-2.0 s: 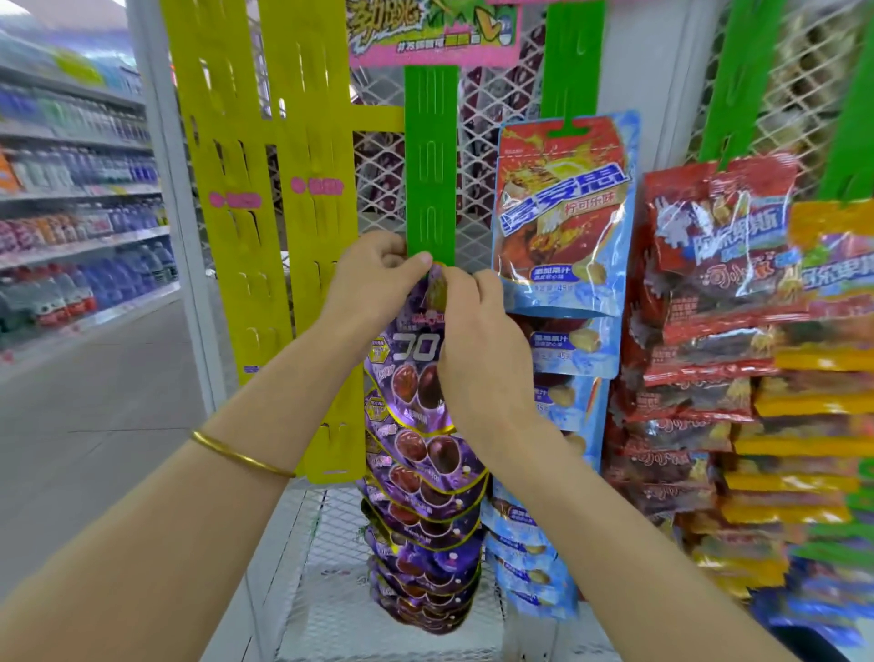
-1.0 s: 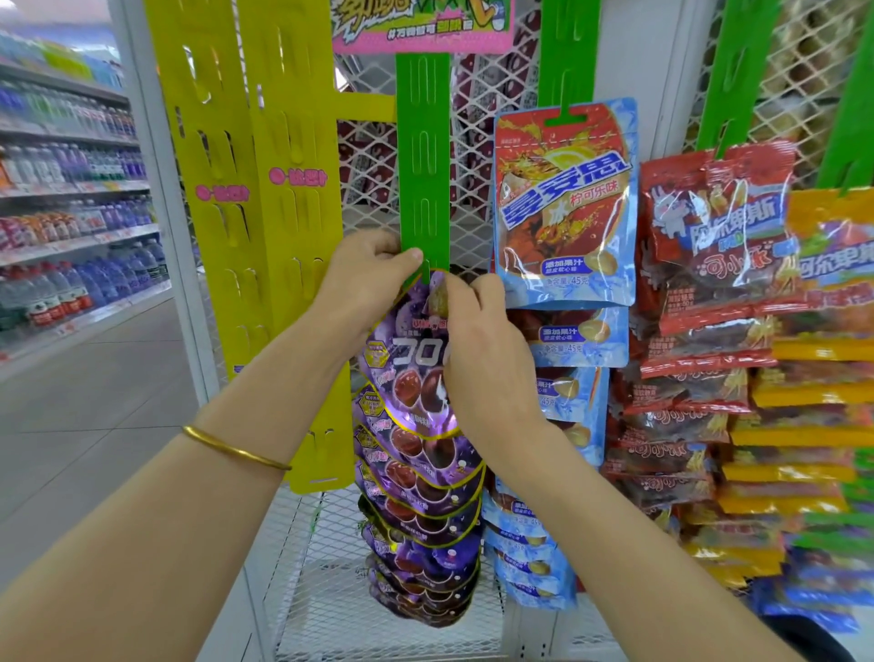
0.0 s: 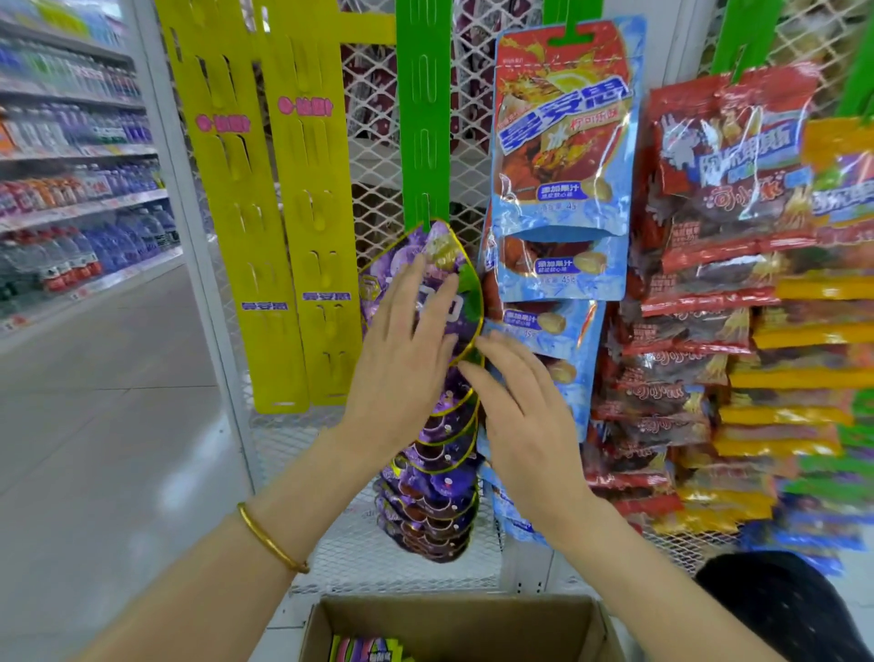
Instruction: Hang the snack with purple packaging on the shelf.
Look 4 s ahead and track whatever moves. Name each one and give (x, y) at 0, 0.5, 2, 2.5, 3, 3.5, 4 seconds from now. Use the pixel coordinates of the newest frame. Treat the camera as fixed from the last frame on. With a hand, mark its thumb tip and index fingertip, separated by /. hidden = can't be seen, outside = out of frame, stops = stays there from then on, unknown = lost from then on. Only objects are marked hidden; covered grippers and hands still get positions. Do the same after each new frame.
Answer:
yellow-green candy stick packet: (366, 651) (366, 651) (366, 651) (366, 651) (366, 651) (366, 651) outside
left hand: (451, 326)/(445, 278) (458, 359)/(450, 303) (541, 321)/(478, 210) (534, 329)/(472, 224) (436, 467)/(419, 391) (333, 603)/(342, 572) (324, 592)/(328, 569)
right hand: (490, 369)/(477, 350) (533, 368)/(512, 344) unknown

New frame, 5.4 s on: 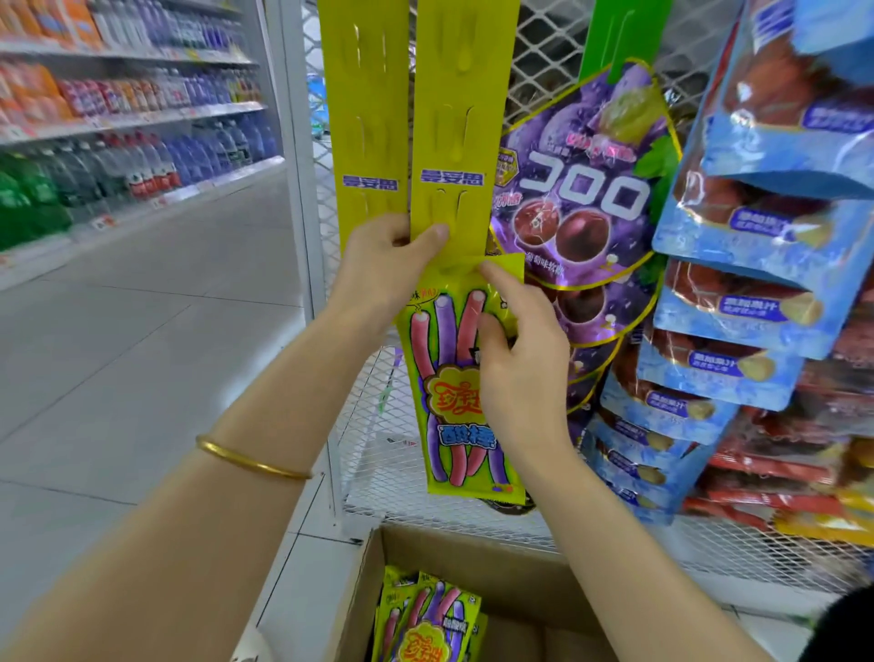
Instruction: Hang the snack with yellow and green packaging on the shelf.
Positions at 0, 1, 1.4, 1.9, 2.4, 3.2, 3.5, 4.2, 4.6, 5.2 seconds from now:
yellow-green candy stick packet: (462, 385) (452, 398) (448, 411) (444, 393) (437, 444) stops
yellow-green candy stick packet: (430, 632) (430, 632) (430, 632) (430, 632) outside (418, 609) (444, 566) (483, 357) (468, 324) (462, 346)
left hand: (445, 218)/(436, 253) (437, 216)/(445, 255) (438, 223)/(446, 255) (420, 316)/(412, 278) (392, 444)/(384, 405) (407, 501)/(387, 481) (422, 504)/(418, 501) (445, 165)/(427, 164) (466, 143)/(461, 167) (440, 187)/(447, 195)
right hand: (487, 318)/(478, 259) (475, 317)/(470, 258) (470, 337)/(468, 279) (485, 397)/(475, 323) (451, 587)/(451, 557) (440, 565)/(433, 562) (458, 528)/(449, 516) (503, 258)/(483, 221) (497, 214)/(483, 179) (489, 255)/(492, 208)

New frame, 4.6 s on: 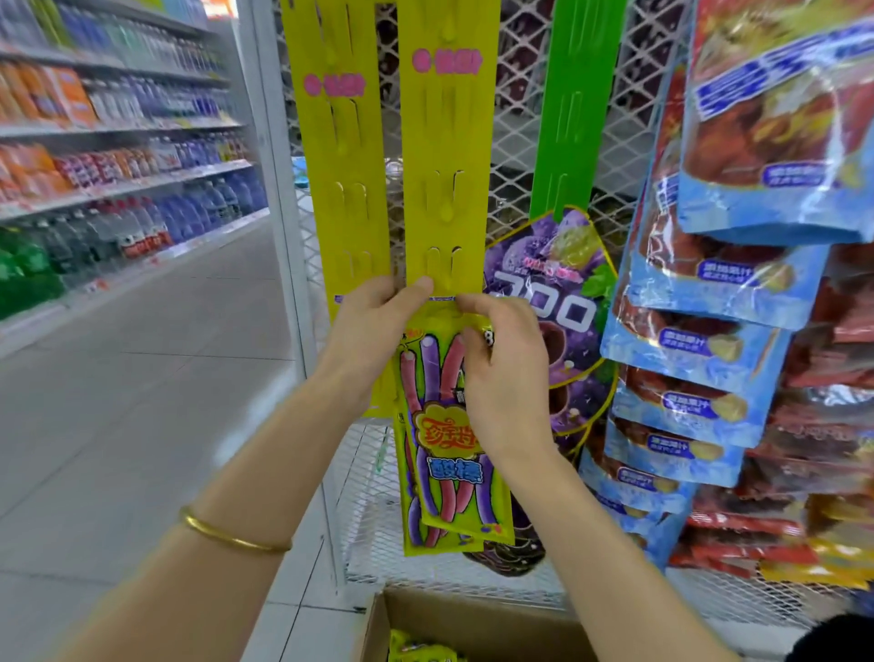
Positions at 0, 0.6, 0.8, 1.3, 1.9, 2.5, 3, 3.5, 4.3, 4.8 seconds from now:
yellow-green candy stick packet: (451, 426) (448, 438) (445, 434) (445, 514) stops
yellow-green candy stick packet: (426, 654) (426, 654) (426, 654) (426, 654) outside outside (487, 567) (458, 372) (456, 394) (451, 393)
left hand: (439, 271)/(437, 285) (419, 303)/(426, 308) (421, 326)/(421, 308) (399, 451)/(389, 409) (393, 554)/(398, 529) (414, 590)/(387, 550) (457, 443)/(457, 445) (415, 200)/(421, 223) (430, 266)/(428, 243) (400, 373)/(382, 319)
right hand: (470, 325)/(456, 295) (466, 358)/(466, 319) (465, 368)/(468, 317) (489, 510)/(477, 460) outside (443, 636)/(445, 626) (492, 485)/(495, 480) (481, 274)/(474, 236) (476, 302)/(474, 267) (506, 397)/(487, 369)

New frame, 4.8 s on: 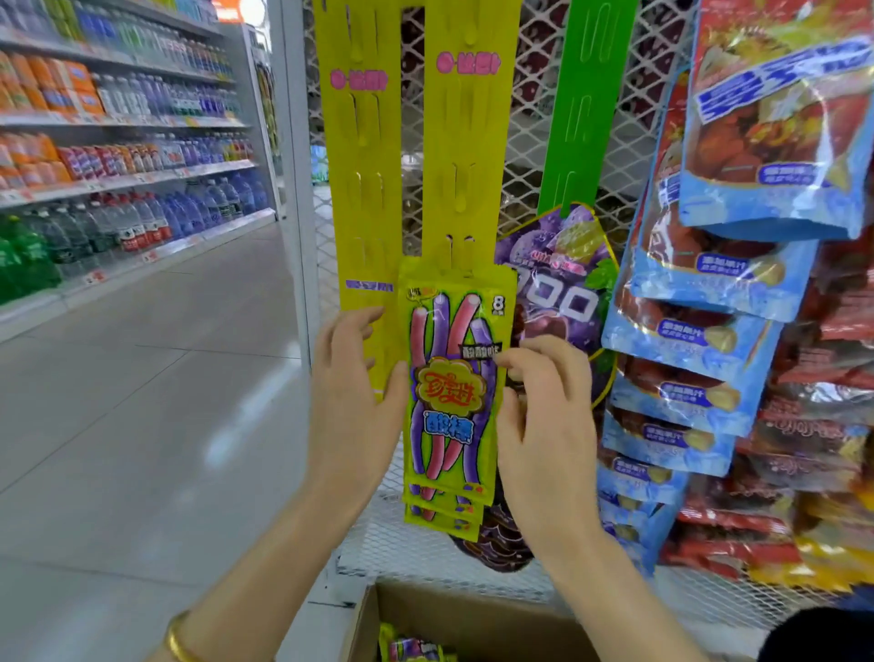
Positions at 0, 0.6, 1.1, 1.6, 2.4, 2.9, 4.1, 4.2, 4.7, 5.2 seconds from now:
yellow-green candy stick packet: hidden outside outside (440, 652) (512, 297) (476, 262) (466, 316) (468, 315) (453, 372) (453, 372)
left hand: (405, 358)/(390, 303) (380, 544)/(387, 522) (380, 552)/(387, 527) (423, 570)/(417, 549) (431, 123)/(437, 144) (449, 146)/(447, 149) (431, 207)/(441, 175) (426, 211)/(432, 172) (397, 396)/(401, 355) (377, 550)/(390, 529)
right hand: (507, 382)/(490, 354) outside outside (454, 601)/(458, 578) (512, 219)/(510, 176) (486, 187)/(495, 147) (484, 252)/(488, 203) (485, 252)/(490, 200) (474, 434)/(466, 405) outside

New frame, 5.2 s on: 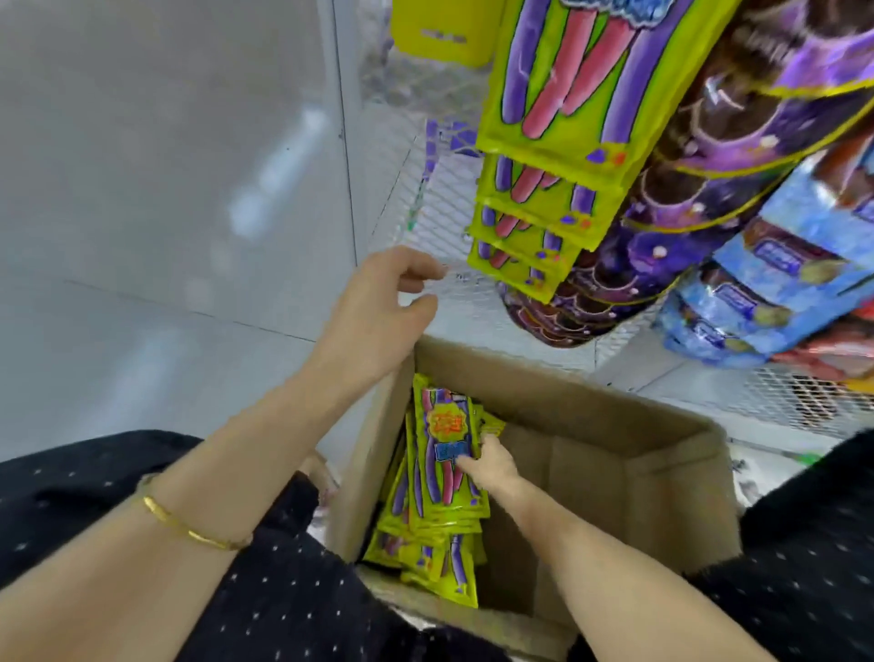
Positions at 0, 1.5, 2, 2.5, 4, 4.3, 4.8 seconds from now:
yellow-green candy stick packet: (448, 445) (737, 413) hidden hidden hidden hidden hidden
left hand: (430, 294)/(450, 270) (566, 190)/(605, 203) unknown
right hand: (457, 456)/(479, 439) (610, 272)/(646, 247) unknown

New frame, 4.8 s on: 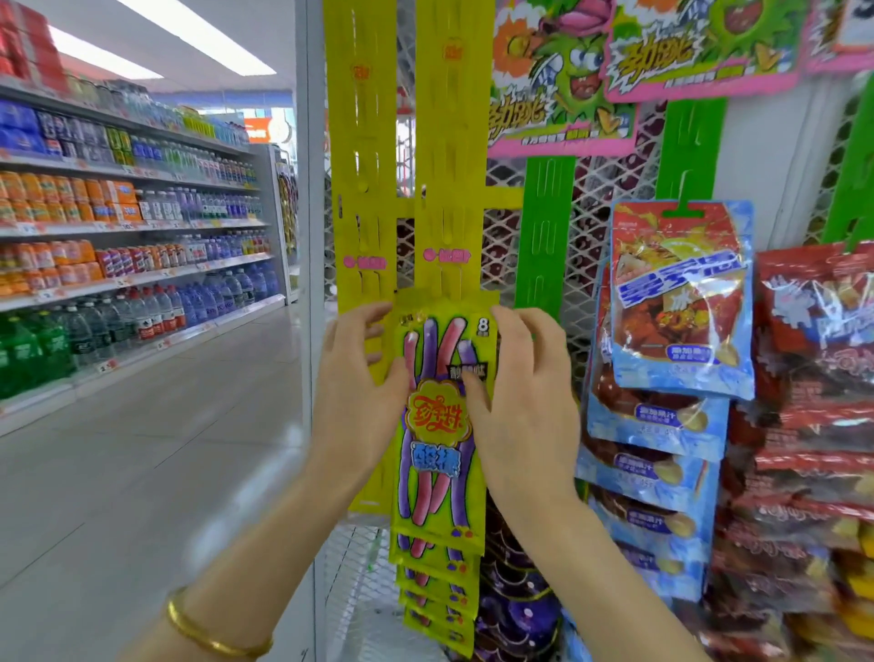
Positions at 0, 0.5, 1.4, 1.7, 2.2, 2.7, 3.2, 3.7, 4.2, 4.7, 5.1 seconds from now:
yellow-green candy stick packet: (440, 414) (445, 474) stops
yellow-green candy stick packet: hidden outside outside outside (454, 622) (462, 351) (457, 341) (458, 370) (443, 370) (450, 421) hidden
left hand: (404, 351)/(397, 297) outside outside outside (424, 504)/(425, 511) (438, 182)/(410, 175) (434, 179)/(417, 177) (427, 226)/(431, 202) (412, 302)/(389, 247) outside outside
right hand: (472, 369)/(497, 307) outside outside outside (475, 534)/(473, 527) (483, 240)/(477, 194) (486, 222)/(481, 181) (482, 255)/(475, 213) (484, 290)/(495, 255) outside outside

